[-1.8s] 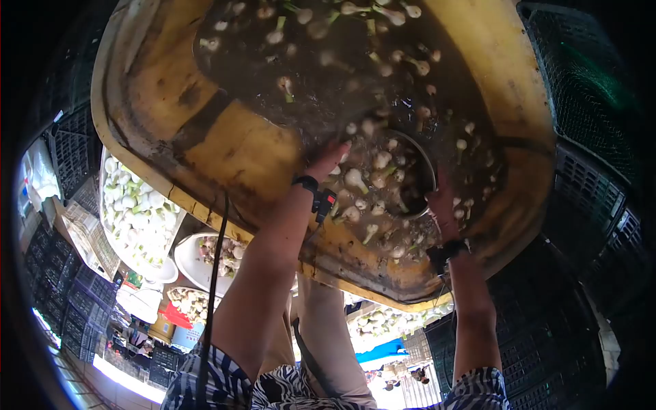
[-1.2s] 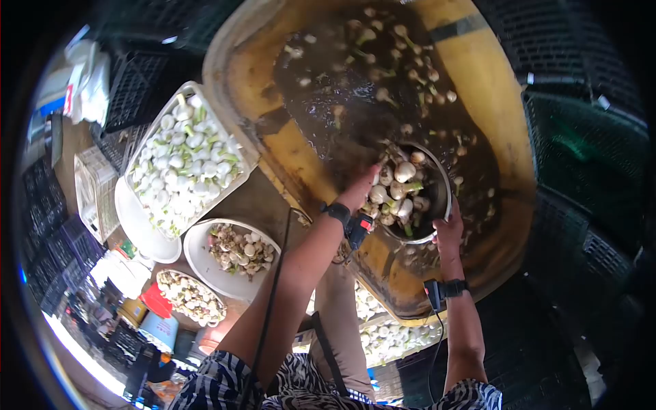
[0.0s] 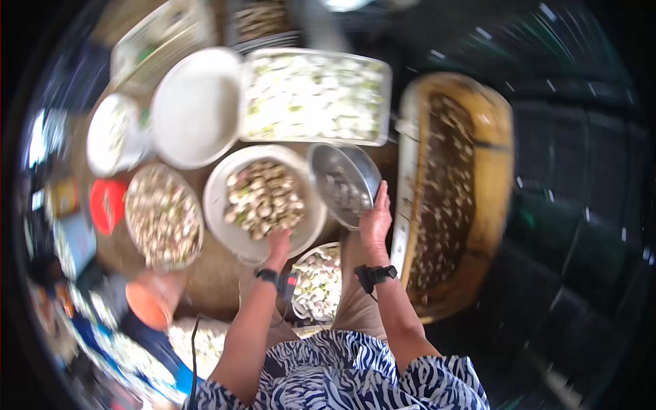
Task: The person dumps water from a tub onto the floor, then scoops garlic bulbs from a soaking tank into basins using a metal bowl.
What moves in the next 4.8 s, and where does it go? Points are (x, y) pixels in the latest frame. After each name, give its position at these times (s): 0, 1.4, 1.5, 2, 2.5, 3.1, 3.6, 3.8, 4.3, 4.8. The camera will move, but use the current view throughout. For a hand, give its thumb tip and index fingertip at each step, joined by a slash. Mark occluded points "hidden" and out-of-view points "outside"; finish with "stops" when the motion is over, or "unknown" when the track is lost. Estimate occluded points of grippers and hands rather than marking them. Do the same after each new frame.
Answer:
metal bowl: (345, 184) (424, 259) (424, 251) (437, 219) (482, 221) (344, 188) (446, 224) (445, 220) (424, 198) (430, 201)
bunch of garlic bulbs: hidden hidden (403, 244) (415, 216) (464, 213) (268, 199) hidden hidden hidden hidden
single garlic bulb: hidden (426, 299) (426, 299) (426, 299) (426, 299) (426, 299) (426, 299) (426, 299) (432, 297) (439, 294)
left hand: (292, 229)/(291, 227) (426, 206)/(416, 205) (429, 209)/(419, 209) (430, 195)/(422, 197) (470, 193)/(456, 194) (274, 215)/(278, 215) (420, 216)/(414, 216) (428, 214)/(427, 213) (424, 199)/(420, 193) (424, 199)/(423, 194)
right hand: (375, 210)/(389, 183) (430, 273)/(439, 266) (428, 268)/(438, 260) (443, 235)/(452, 230) (488, 247)/(501, 236) (364, 211)/(374, 185) (448, 258)/(461, 250) (460, 264)/(459, 259) (422, 298)/(425, 300) (438, 294)/(440, 294)

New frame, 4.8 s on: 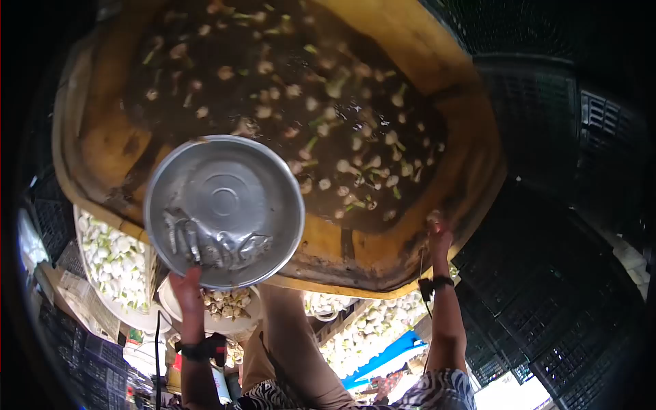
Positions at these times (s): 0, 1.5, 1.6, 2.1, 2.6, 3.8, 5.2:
metal bowl: (224, 211) (303, 118) (303, 135) (297, 184) (305, 214) (166, 353) (398, 135)
bunch of garlic bulbs: hidden hidden hidden (287, 196) (283, 219) (178, 350) hidden
left hand: (194, 265)/(189, 256) (235, 136)/(226, 135) (243, 147)/(233, 146) (270, 169)/(262, 167) (270, 197)/(257, 202) (193, 347)/(197, 338) (270, 141)/(266, 139)
right hand: (432, 221)/(439, 213) (343, 119)/(330, 94) (347, 138)/(337, 111) (332, 201)/(342, 167) (338, 239)/(349, 202) (198, 364)/(165, 358) (428, 153)/(428, 128)

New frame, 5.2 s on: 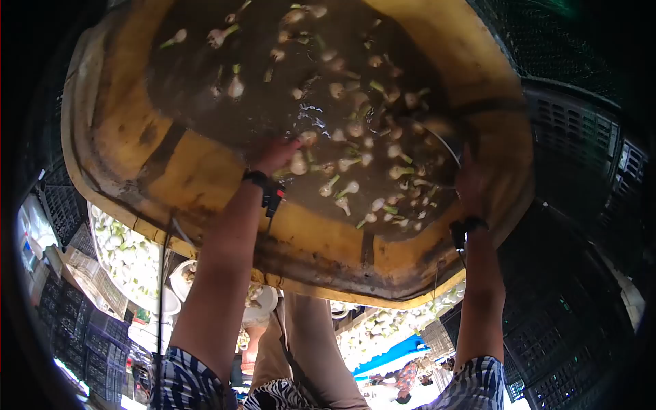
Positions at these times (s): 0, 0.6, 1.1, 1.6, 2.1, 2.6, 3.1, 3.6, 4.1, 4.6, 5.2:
metal bowl: (436, 147) (354, 190) (315, 199) (213, 367) (172, 347) (305, 92) (272, 43) (346, 135) (365, 197) (317, 195) (190, 391)
bunch of garlic bulbs: hidden (338, 192) (315, 179) (229, 287) (201, 313) hidden hidden hidden hidden hidden hidden
bunch of garlic bulbs: hidden hidden hidden hidden hidden hidden hidden hidden (337, 203) (292, 193) (176, 339)
left hand: (301, 141)/(296, 136) (316, 169)/(310, 163) (285, 179)/(281, 176) (192, 316)/(185, 281) (223, 326)/(225, 319) (174, 246)/(170, 231) (236, 96)/(230, 96) (307, 155)/(301, 154) (327, 180)/(320, 176) (293, 183)/(270, 170) (200, 319)/(179, 292)
right hand: (464, 170)/(467, 144) (390, 215)/(403, 186) (359, 228)/(370, 184) (282, 408)/outside (200, 359)/(171, 352) (384, 150)/(421, 82) (303, 32)/(287, 13) (393, 138)/(379, 112) (401, 214)/(412, 185) (351, 228)/(373, 194) outside

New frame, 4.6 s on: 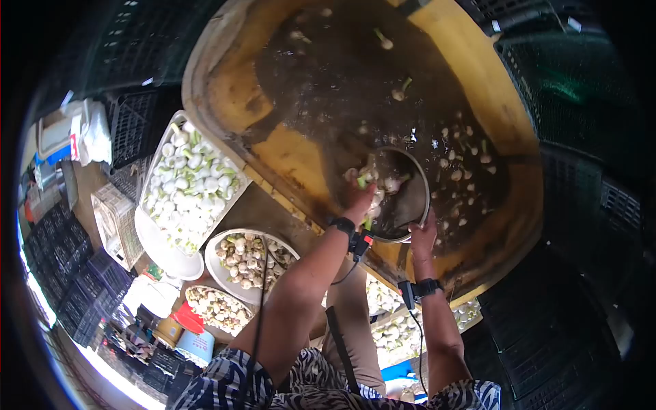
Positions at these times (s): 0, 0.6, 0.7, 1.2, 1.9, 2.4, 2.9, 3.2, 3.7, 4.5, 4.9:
metal bowl: (393, 194) (283, 306) (241, 322) (222, 279) (473, 101) (434, 124) (402, 187) (400, 198) (370, 273) (473, 199) (484, 143)
bunch of garlic bulbs: (373, 189) (265, 267) (228, 299) hidden hidden hidden hidden hidden hidden hidden hidden
bunch of garlic bulbs: hidden hidden hidden hidden hidden hidden (387, 189) (383, 192) (345, 249) hidden hidden
left hand: (375, 182)/(355, 168) (291, 256)/(271, 233) (252, 295)/(246, 276) (247, 288)/(241, 280) (355, 122)/(343, 105) (377, 147)/(362, 142) (374, 166)/(370, 173) (372, 177)/(376, 181) (333, 220)/(330, 201) (313, 175)/(306, 161) (324, 115)/(311, 109)
right hand: (412, 222)/(431, 202) (317, 352)/(323, 347) (284, 357)/(269, 351) (273, 303)/(265, 293) (493, 120)/(495, 102) (460, 132)/(459, 114) (423, 207)/(431, 183) (414, 229)/(431, 212) (382, 320)/(407, 307) (484, 242)/(508, 227) (491, 167)/(512, 154)

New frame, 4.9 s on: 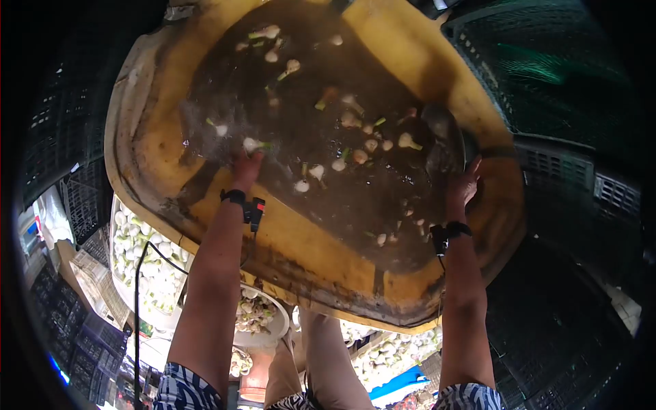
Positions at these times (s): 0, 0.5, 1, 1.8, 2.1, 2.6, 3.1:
metal bowl: (447, 147) (356, 124) (291, 70) (289, 199) (316, 247) (255, 389) (192, 368)
bunch of garlic bulbs: hidden hidden (277, 80) (274, 203) (301, 232) (229, 369) hidden
left hand: (262, 152)/(249, 146) (285, 148)/(288, 152) (230, 86)/(232, 91) (270, 183)/(271, 186) (290, 215)/(295, 219) (220, 353)/(228, 343) (229, 351)/(230, 347)
right hand: (459, 173)/(482, 154) (377, 148)/(396, 132) (324, 73)/(326, 48) (325, 223)/(335, 188) (348, 277)/(368, 245) outside (222, 365)/(192, 359)

